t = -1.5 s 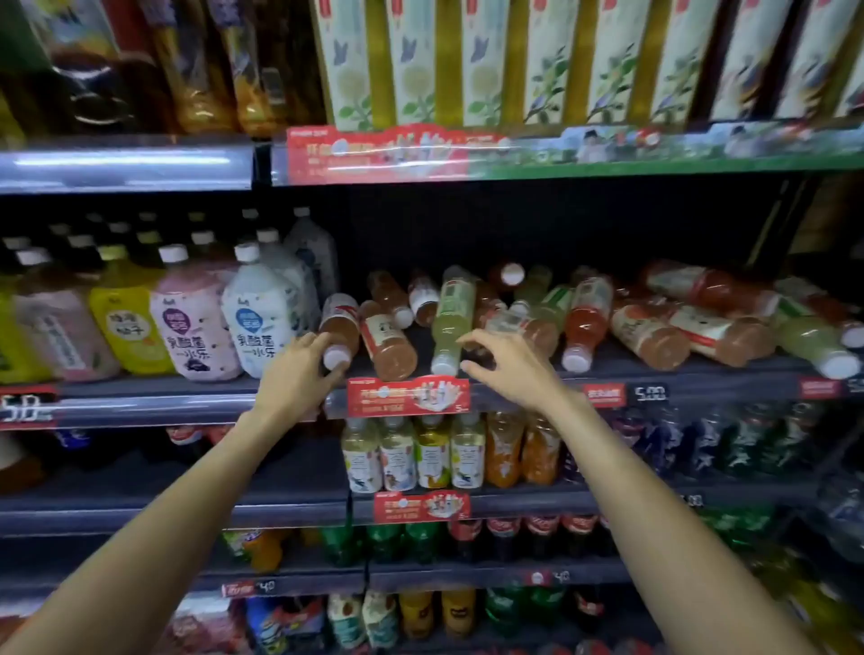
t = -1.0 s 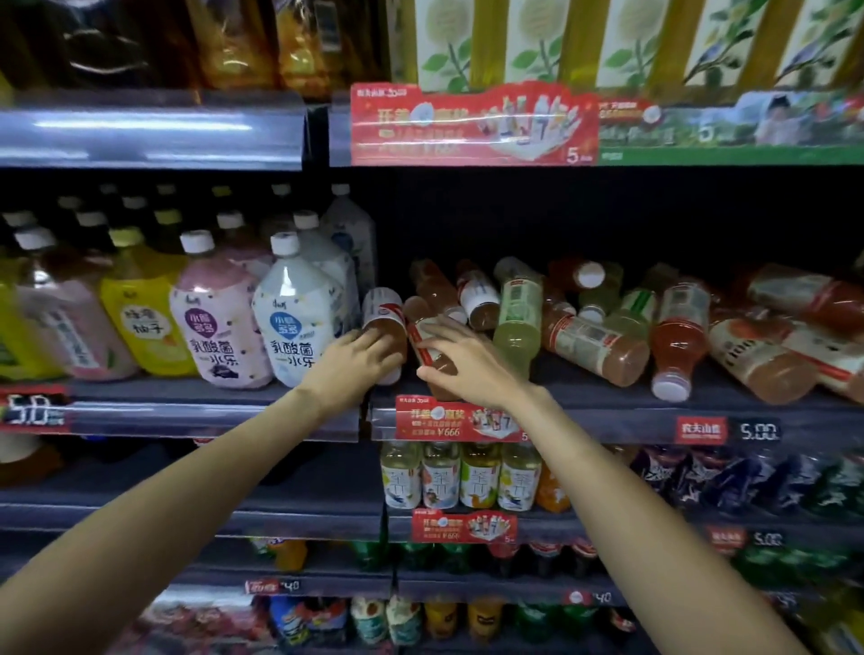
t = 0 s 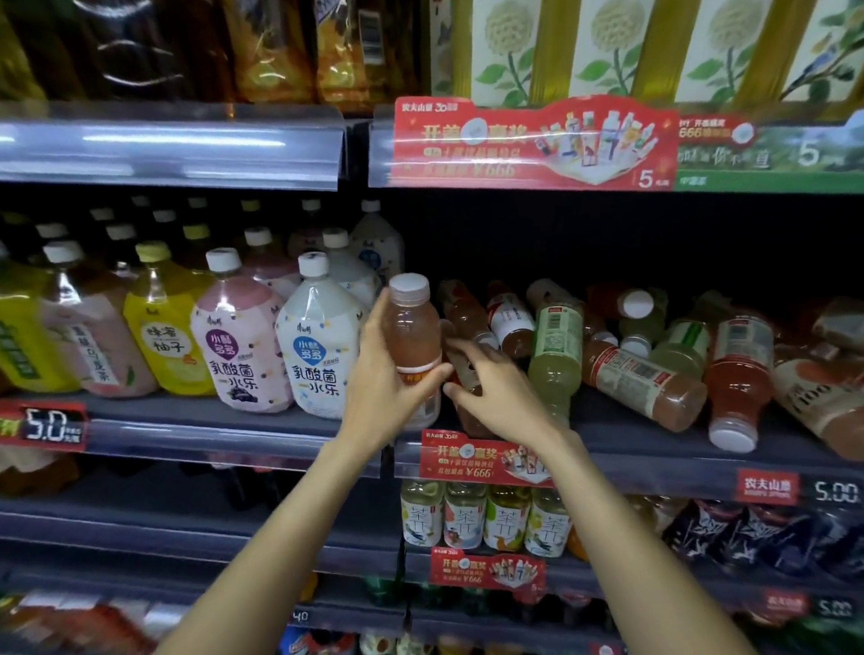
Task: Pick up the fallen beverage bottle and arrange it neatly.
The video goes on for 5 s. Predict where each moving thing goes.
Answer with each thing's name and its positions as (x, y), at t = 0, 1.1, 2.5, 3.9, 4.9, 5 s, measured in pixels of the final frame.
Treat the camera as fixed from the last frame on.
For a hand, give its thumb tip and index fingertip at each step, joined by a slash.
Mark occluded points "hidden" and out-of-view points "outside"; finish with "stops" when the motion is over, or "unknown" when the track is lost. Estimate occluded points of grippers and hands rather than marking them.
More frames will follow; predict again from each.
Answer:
pink drink bottle with white and red 7 label: (413, 351) (409, 350) (404, 347) (406, 341) (370, 373) (377, 369)
pink C100 juice bottle: (468, 385) (470, 321) (543, 339) (586, 350) stops
pink C100 juice bottle: (466, 313) (466, 313) (466, 313) (466, 313) (419, 321) (432, 306)
left hand: (448, 359)/(384, 289) (435, 372)/(381, 299) (421, 363)/(378, 312) (438, 356)/(371, 298) (404, 388)/(322, 343) (410, 385)/(317, 323)
right hand: (445, 379)/(447, 335) (459, 341)/(500, 301) (520, 380)/(573, 333) (461, 373)/(457, 334) (418, 345)/(409, 317) (425, 325)/(430, 296)

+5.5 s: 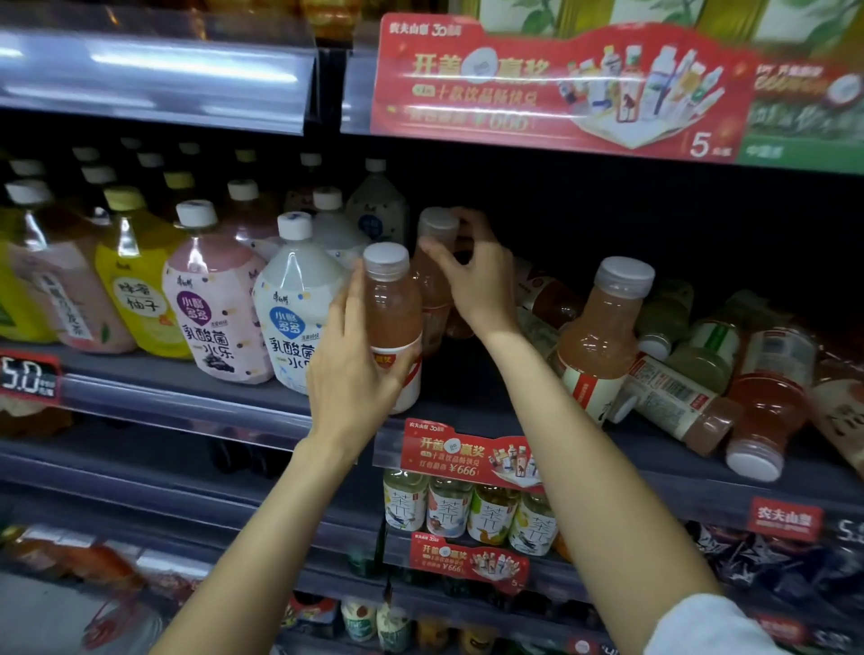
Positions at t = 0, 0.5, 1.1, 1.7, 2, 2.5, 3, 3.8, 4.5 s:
pink C100 juice bottle: (433, 280) (388, 235) stops
pink drink bottle with white label: (470, 298) (470, 298) (454, 307) (449, 319) (446, 320) (451, 344) (445, 308) (444, 282) (445, 256)
left hand: (422, 338)/(355, 257) (420, 339)/(359, 267) (417, 341)/(362, 265) (418, 340)/(363, 270) (417, 339)/(365, 268) (415, 339)/(367, 270) (415, 338)/(365, 270) (414, 339)/(364, 272) (413, 352)/(366, 299)
right hand: (423, 237)/(447, 214) (462, 308)/(452, 295) (468, 329)/(467, 289) (449, 325)/(448, 287) (439, 337)/(441, 326) (444, 355)/(486, 308) (435, 335)/(485, 306) (439, 321)/(475, 285) (573, 399)/(569, 379)

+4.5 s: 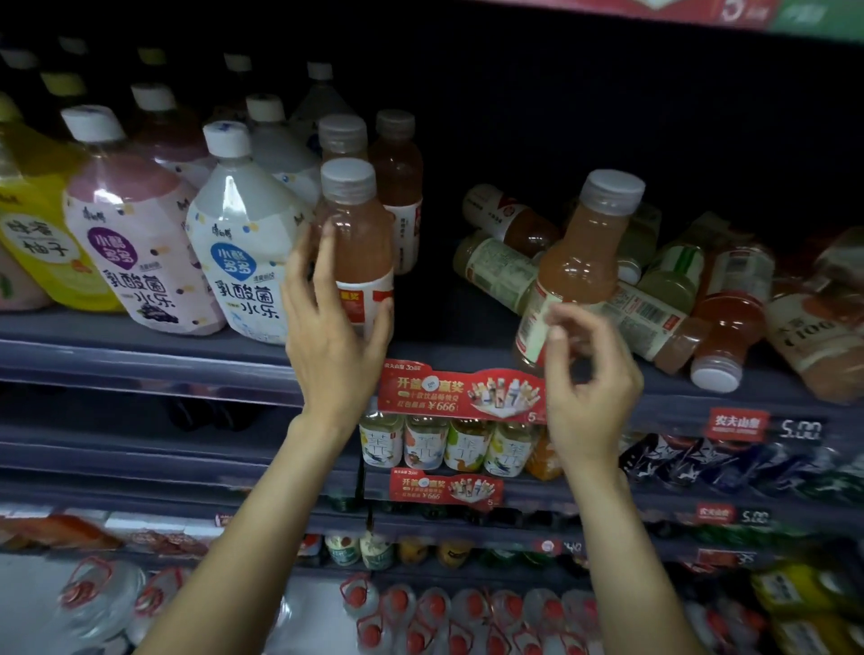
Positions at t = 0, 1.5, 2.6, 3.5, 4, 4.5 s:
green C100 juice bottle: (499, 271) (550, 295) (424, 247) (421, 250) (421, 250) (427, 240)
pink C100 juice bottle: (645, 324) (645, 324) (645, 324) (638, 286) (571, 241) (493, 227)
left hand: (384, 288)/(325, 228) (528, 323)/(560, 261) (425, 312)/(411, 261) (613, 288)/(564, 267) (522, 296)/(523, 209) (443, 288)/(407, 231)
right hand: (556, 327)/(551, 306) (582, 331)/(607, 302) (440, 295)/(451, 262) (603, 326)/(639, 267) (503, 312)/(528, 264) (463, 291)/(492, 248)

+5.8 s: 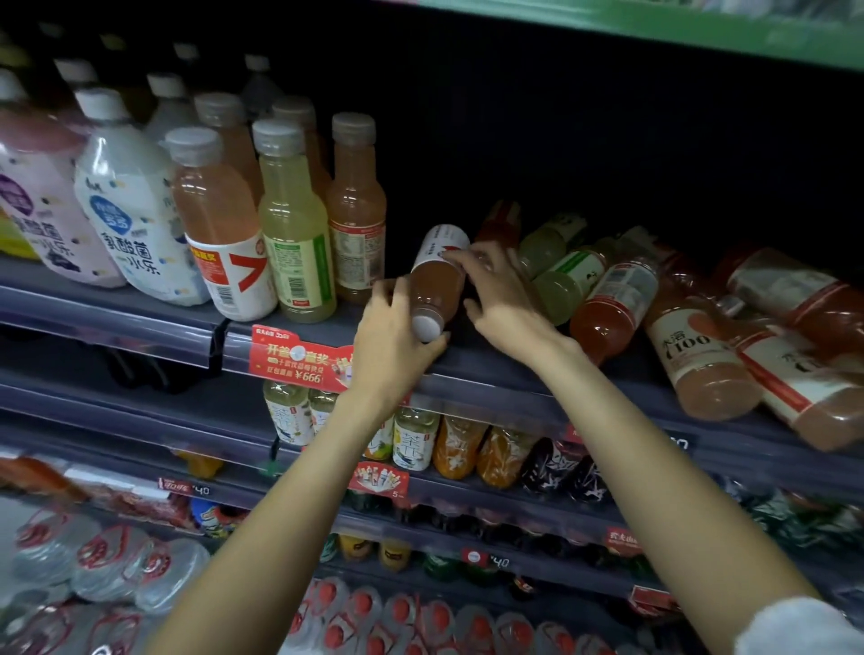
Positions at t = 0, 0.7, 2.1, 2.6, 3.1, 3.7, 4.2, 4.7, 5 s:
pink drink bottle with white label: (436, 280) (441, 233) (421, 164) stops
red C100 juice bottle: (499, 227) (499, 227) (488, 236) (456, 248) (409, 243) (401, 227) stops
green C100 juice bottle: (548, 243) (548, 243) (548, 243) (548, 243) (548, 243) (548, 243) (546, 243) (525, 254) (508, 246)
green C100 juice bottle: (572, 280) (572, 280) (572, 280) (572, 280) (572, 280) (572, 280) (577, 272) (576, 279) (592, 265)
left hand: (445, 334)/(409, 277) (421, 247)/(392, 180) (476, 286)/(474, 248) (457, 227)/(444, 187) (428, 221)/(388, 158) (491, 267)/(492, 235) (508, 297)/(517, 256) (492, 281)/(486, 251) (473, 240)/(470, 187)
right hand: (474, 301)/(451, 253) (412, 272)/(449, 232) (506, 300)/(504, 253) (456, 296)/(469, 228) (406, 284)/(431, 239) (535, 290)/(531, 269) (556, 290)/(547, 258) (553, 293)/(558, 242) (475, 301)/(515, 217)

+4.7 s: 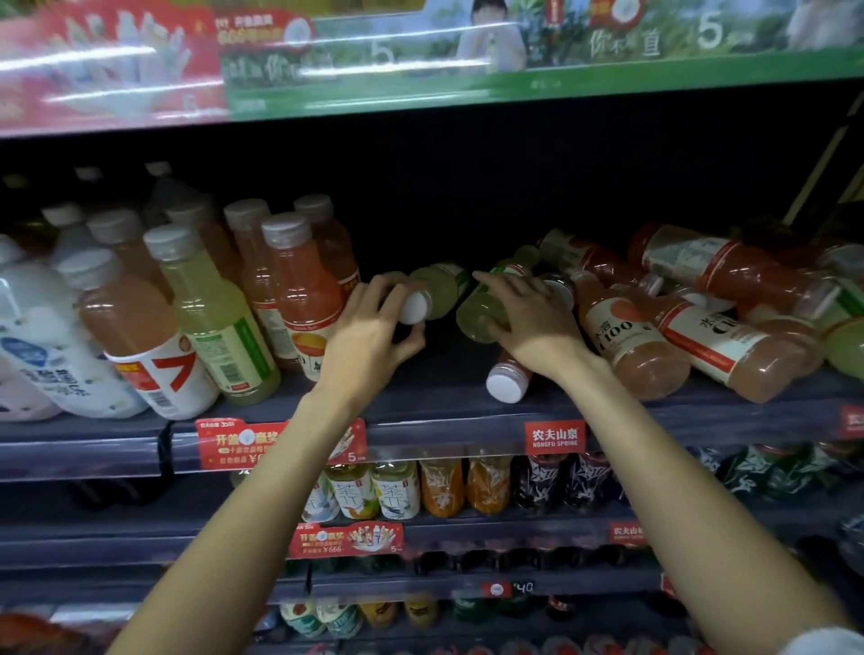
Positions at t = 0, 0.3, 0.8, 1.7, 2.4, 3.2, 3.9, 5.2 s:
green C100 juice bottle: (431, 293) (407, 292) (378, 276) (382, 242) stops
green C100 juice bottle: (493, 300) (493, 288) (493, 288) (472, 278) (472, 333) (414, 309) (373, 294) (374, 300)
red C100 juice bottle: (533, 338) (533, 338) (533, 338) (545, 311) (554, 311) (552, 315) (546, 319) (514, 283)
left hand: (416, 321)/(405, 293) (382, 290)/(368, 242) (372, 269)/(351, 227) (471, 311)/(452, 269) (494, 351)/(471, 280) (449, 333)/(372, 281) (405, 327)/(346, 285) (505, 297)/(476, 254)
right hand: (482, 316)/(475, 267) (406, 343)/(423, 257) (376, 304)/(392, 248) (535, 313)/(523, 293) (523, 322)/(534, 297) (533, 326)/(539, 300) (529, 328)/(533, 299) (509, 318)/(525, 248)

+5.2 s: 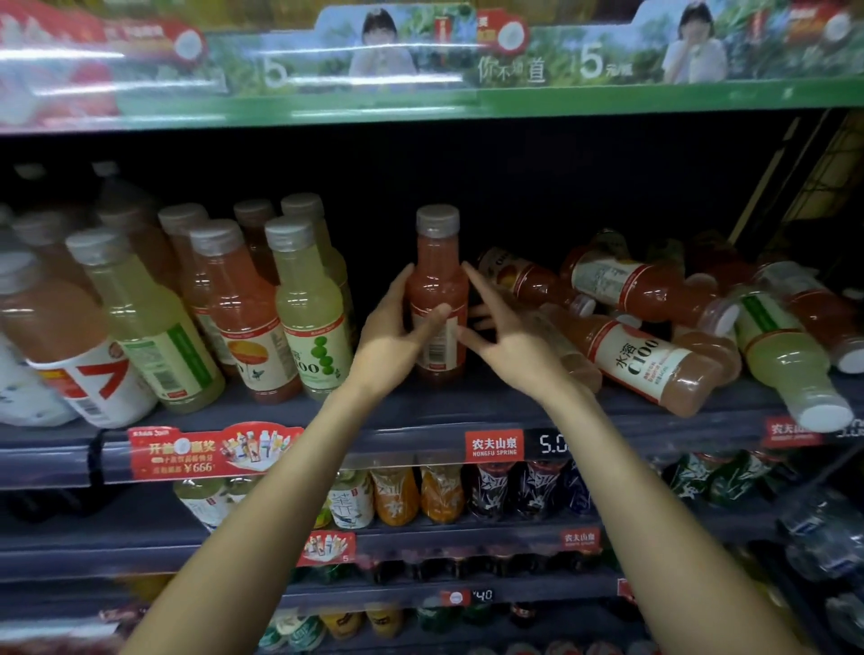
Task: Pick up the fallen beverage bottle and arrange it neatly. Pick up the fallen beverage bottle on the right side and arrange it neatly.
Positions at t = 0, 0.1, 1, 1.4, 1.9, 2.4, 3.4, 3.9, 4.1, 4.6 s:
red C100 juice bottle: (437, 294) (425, 294) (394, 267) stops
pink C100 juice bottle: (564, 348) (564, 348) (484, 344) (507, 346) (486, 347) (490, 313) (372, 298) (371, 288) stops
pink C100 juice bottle: (639, 361) (639, 361) (639, 361) (640, 367) (596, 345) (621, 356) (621, 356) (621, 356) (581, 340) (557, 304)
left hand: (445, 307)/(420, 263) (432, 302)/(398, 259) (447, 334)/(432, 317) (532, 345)/(491, 303) (522, 347)/(464, 306) (510, 354)/(454, 281) (384, 349)/(340, 291) (457, 341)/(446, 303) (523, 350)/(511, 326) (555, 337)/(516, 301)
right hand: (449, 328)/(465, 259) (433, 326)/(451, 259) (492, 348)/(503, 326) (540, 335)/(528, 328) (562, 344)/(555, 323) (505, 326)/(509, 304) (394, 318)/(407, 292) (509, 341)/(503, 308) (595, 368)/(591, 308) (551, 342)/(581, 293)

